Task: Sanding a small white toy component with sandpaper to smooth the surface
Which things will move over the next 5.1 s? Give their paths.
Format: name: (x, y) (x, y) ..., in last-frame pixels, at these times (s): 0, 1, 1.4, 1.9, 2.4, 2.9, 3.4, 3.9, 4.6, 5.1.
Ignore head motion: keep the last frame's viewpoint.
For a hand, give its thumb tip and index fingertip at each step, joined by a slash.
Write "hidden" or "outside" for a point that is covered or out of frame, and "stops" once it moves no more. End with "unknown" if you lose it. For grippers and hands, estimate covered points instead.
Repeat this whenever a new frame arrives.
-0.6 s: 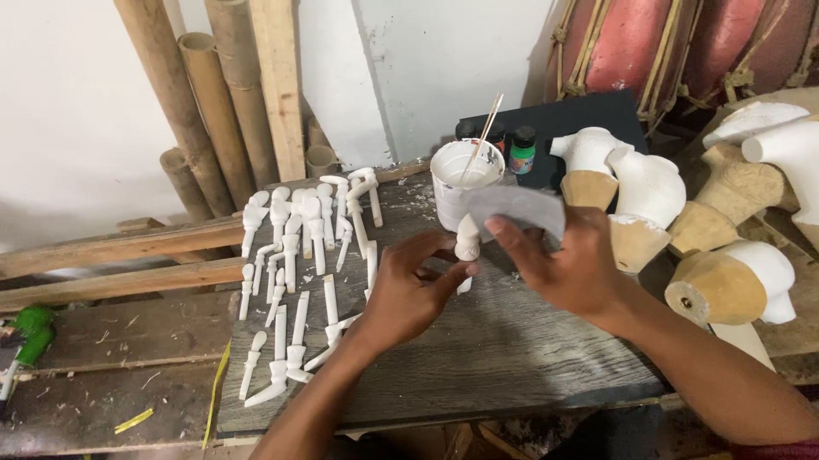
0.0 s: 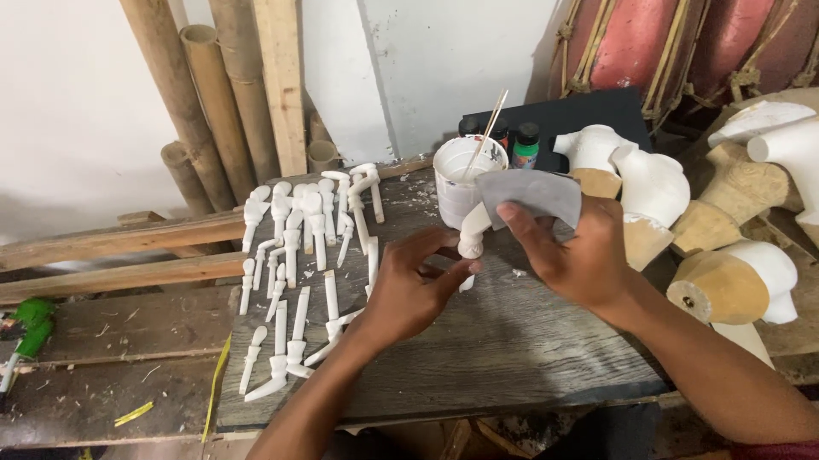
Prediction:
gray sandpaper sheet: (530, 197) (513, 208) (524, 200) (518, 205) (509, 213) (517, 205) (525, 199) (517, 206) (524, 199) (528, 197)
right hand: (497, 202)/(537, 224) (489, 218)/(532, 239) (500, 208)/(537, 231) (483, 218)/(521, 239) (490, 221)/(529, 237) (478, 219)/(523, 243) (503, 211)/(535, 221) (485, 215)/(526, 235) (496, 226)/(527, 246) (502, 202)/(537, 226)

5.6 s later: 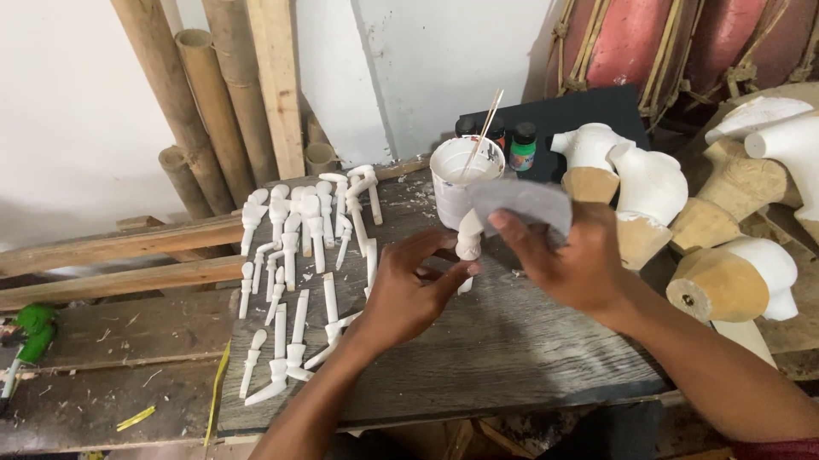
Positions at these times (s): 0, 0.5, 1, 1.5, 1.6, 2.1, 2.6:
right hand: (486, 215)/(523, 239) (486, 212)/(513, 224) (485, 219)/(519, 237) (491, 205)/(533, 231) (486, 218)/(526, 244) (487, 214)/(507, 233) (500, 224)/(529, 234)

